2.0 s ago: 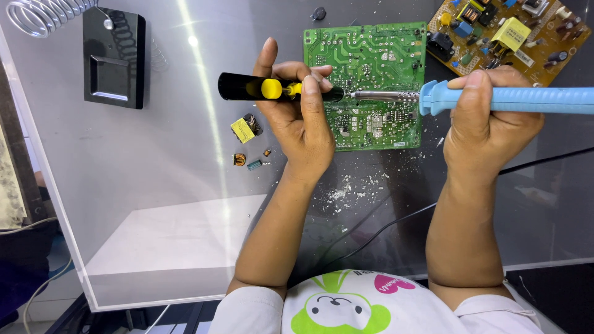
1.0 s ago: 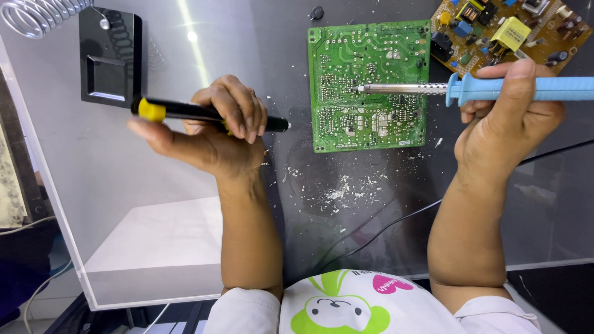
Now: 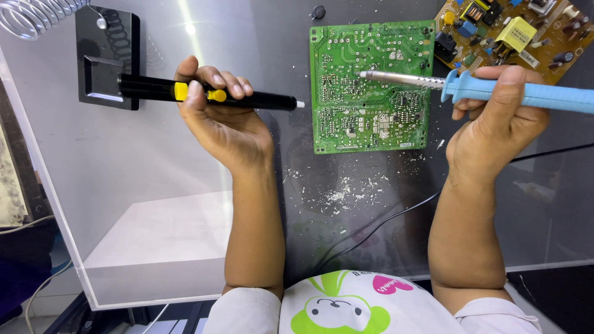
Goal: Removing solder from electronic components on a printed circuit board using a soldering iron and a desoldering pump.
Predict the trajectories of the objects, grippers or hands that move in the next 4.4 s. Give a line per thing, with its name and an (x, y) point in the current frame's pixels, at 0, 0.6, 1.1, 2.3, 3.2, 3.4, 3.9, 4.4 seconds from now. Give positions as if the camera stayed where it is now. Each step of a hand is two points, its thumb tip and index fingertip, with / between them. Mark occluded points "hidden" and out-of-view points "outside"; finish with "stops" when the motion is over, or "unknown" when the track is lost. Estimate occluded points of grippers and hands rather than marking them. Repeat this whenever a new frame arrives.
blue-handled soldering iron: (483, 89) (465, 92) (475, 86) (471, 90) (461, 93) (460, 95) (487, 78) (489, 88)
black and yellow desoldering pump: (211, 95) (221, 91) (228, 91) (258, 92) (248, 90) (252, 90) (286, 110) (202, 122)
green circuit board: (370, 87) (370, 87) (370, 87) (356, 95) (358, 102) stops
left hand: (196, 89)/(195, 66) (249, 78)/(203, 57) (254, 80)/(217, 55) (285, 83)/(249, 56) (270, 77)/(212, 51) (274, 77)/(220, 48) (317, 98)/(287, 65) (125, 170)/(232, 141)
right hand: (515, 72)/(479, 81) (491, 70)/(453, 87) (506, 66)/(470, 81) (501, 74)/(464, 85) (477, 78)/(455, 83) (473, 83)/(455, 88) (520, 66)/(485, 71) (527, 67)/(485, 84)

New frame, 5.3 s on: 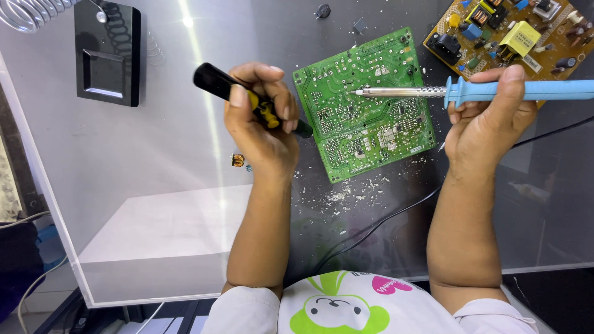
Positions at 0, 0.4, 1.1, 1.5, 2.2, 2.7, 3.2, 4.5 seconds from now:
blue-handled soldering iron: (482, 92) (491, 95) (487, 95) (478, 93) (494, 94) (492, 94) (523, 91) (511, 88)
black and yellow desoldering pump: (254, 102) (252, 112) (231, 116) (255, 117) (298, 104) (322, 131) (286, 109) (274, 91)
left hand: (239, 88)/(275, 80) (250, 104)/(267, 90) (227, 116)/(235, 90) (265, 116)/(273, 93) (365, 131)/(307, 51) (358, 170)/(357, 67) (318, 95)/(282, 49) (305, 86)/(234, 49)
right hand: (513, 72)/(477, 88) (526, 73)/(482, 89) (522, 74)/(481, 93) (510, 72)/(468, 87) (532, 72)/(486, 91) (529, 73)/(484, 89) (572, 76)/(516, 86) (561, 73)/(509, 81)

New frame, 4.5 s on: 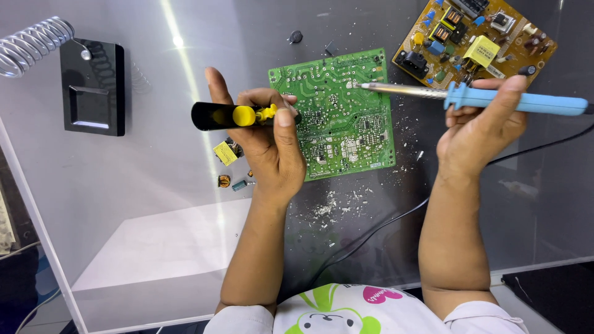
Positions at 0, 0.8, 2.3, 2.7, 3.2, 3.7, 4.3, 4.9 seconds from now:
blue-handled soldering iron: (476, 97) (489, 94) (445, 109) (445, 109) (447, 111) (450, 123) (480, 116) (479, 116)
black and yellow desoldering pump: (251, 116) (254, 115) (229, 111) (240, 109) (243, 109) (251, 113) (278, 126) (183, 155)
left hand: (280, 109)/(210, 79) (285, 107)/(219, 76) (257, 103)/(198, 70) (265, 102)/(218, 68) (269, 102)/(223, 68) (277, 104)/(231, 69) (307, 119)/(277, 83) (93, 183)/(206, 180)
right hand: (517, 83)/(474, 91) (529, 85)/(486, 89) (479, 87)/(442, 104) (479, 88)/(441, 106) (474, 88)/(440, 106) (464, 99)/(433, 112) (512, 93)/(475, 110) (515, 92)/(474, 111)

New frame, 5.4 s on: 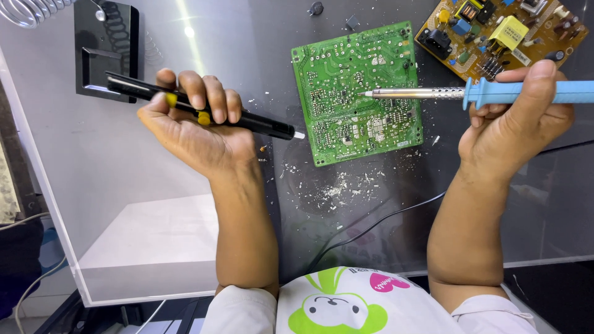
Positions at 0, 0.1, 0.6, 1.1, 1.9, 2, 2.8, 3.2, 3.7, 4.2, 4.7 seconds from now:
blue-handled soldering iron: (501, 93) (499, 92) (490, 93) (495, 95) (473, 99) (467, 102) (482, 154) (482, 175) (482, 176) (477, 184) (472, 189)
black and yellow desoldering pump: (204, 109) (206, 104) (245, 86) (255, 86) (228, 66) (235, 76) (250, 165) (245, 174) (237, 165) (229, 161) (256, 160)
green circuit board: (357, 94) (357, 94) (357, 94) (357, 94) (357, 94) (357, 94) (357, 94) (357, 94) (350, 105) (338, 108) (337, 113)
left hand: (166, 95)/(170, 76) (162, 91)/(176, 75) (233, 71)/(210, 50) (228, 64)/(222, 53) (240, 58)/(195, 32) (249, 64)/(194, 35) (265, 161)/(223, 125) (257, 171)/(222, 140) (237, 164)/(214, 131) (238, 157)/(214, 125) (268, 163)/(254, 126)
right hand: (546, 67)/(500, 88) (542, 66)/(498, 87) (526, 66)/(484, 90) (536, 68)/(494, 89) (498, 79)/(465, 91) (492, 83)/(462, 94) (510, 162)/(494, 150) (495, 178)/(488, 168) (497, 179)/(490, 169) (493, 187)/(486, 178) (483, 191)/(478, 181)

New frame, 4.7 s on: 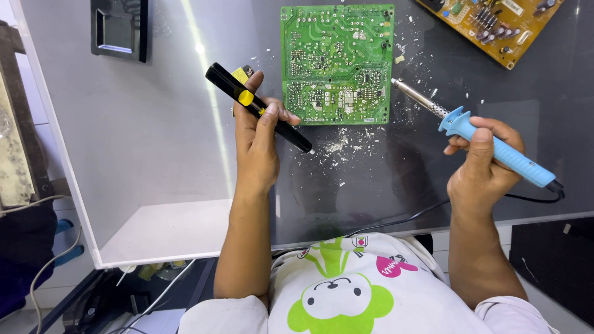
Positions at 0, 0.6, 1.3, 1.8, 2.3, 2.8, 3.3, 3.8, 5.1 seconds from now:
blue-handled soldering iron: (472, 132) (450, 127) (432, 110) (432, 117) (420, 120) (419, 127) (419, 133) (456, 120) (440, 59)
black and yellow desoldering pump: (260, 108) (241, 113) (252, 123) (253, 124) (232, 93) (249, 81) (254, 80) (274, 88) (225, 91)
left hand: (271, 106)/(257, 76) (260, 104)/(221, 77) (275, 115)/(238, 86) (275, 115)/(240, 89) (257, 86)/(220, 54) (264, 74)/(237, 43) (271, 73)/(246, 42) (300, 85)/(283, 51) (197, 86)/(228, 79)
right hand: (484, 130)/(479, 124) (466, 121)/(452, 120) (447, 101)/(432, 104) (430, 105)/(425, 109) (395, 116)/(403, 107) (399, 125)/(401, 116) (402, 134)/(402, 123) (459, 115)/(456, 110) (465, 25)/(439, 55)

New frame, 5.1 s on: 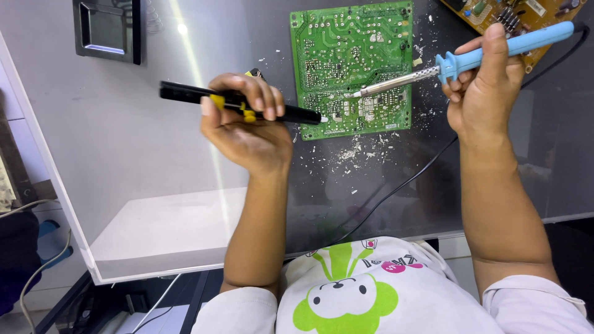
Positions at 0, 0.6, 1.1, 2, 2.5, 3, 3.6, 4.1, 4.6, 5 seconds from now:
blue-handled soldering iron: (464, 62) (464, 55) (463, 51) (464, 53) (465, 55) (466, 60) (478, 76) (499, 112) (488, 118) (478, 119)
black and yellow desoldering pump: (241, 104) (256, 108) (255, 109) (257, 108) (261, 52) (270, 58) (294, 63) (235, 87) (202, 91) (249, 82)
left hand: (209, 98)/(244, 90) (255, 104)/(266, 92) (257, 105)/(267, 91) (261, 105)/(269, 92) (298, 51)/(261, 6) (303, 56)/(265, 14) (323, 58)/(295, 20) (154, 138)/(275, 113) (179, 85)/(192, 72) (233, 73)/(260, 69)
right hand: (496, 28)/(463, 58) (491, 18)/(460, 50) (487, 15)/(461, 46) (482, 22)/(461, 45) (479, 31)/(460, 47) (477, 41)/(465, 51) (502, 60)/(478, 70) (527, 98)/(497, 104) (507, 107)/(486, 110) (495, 109)/(479, 111)

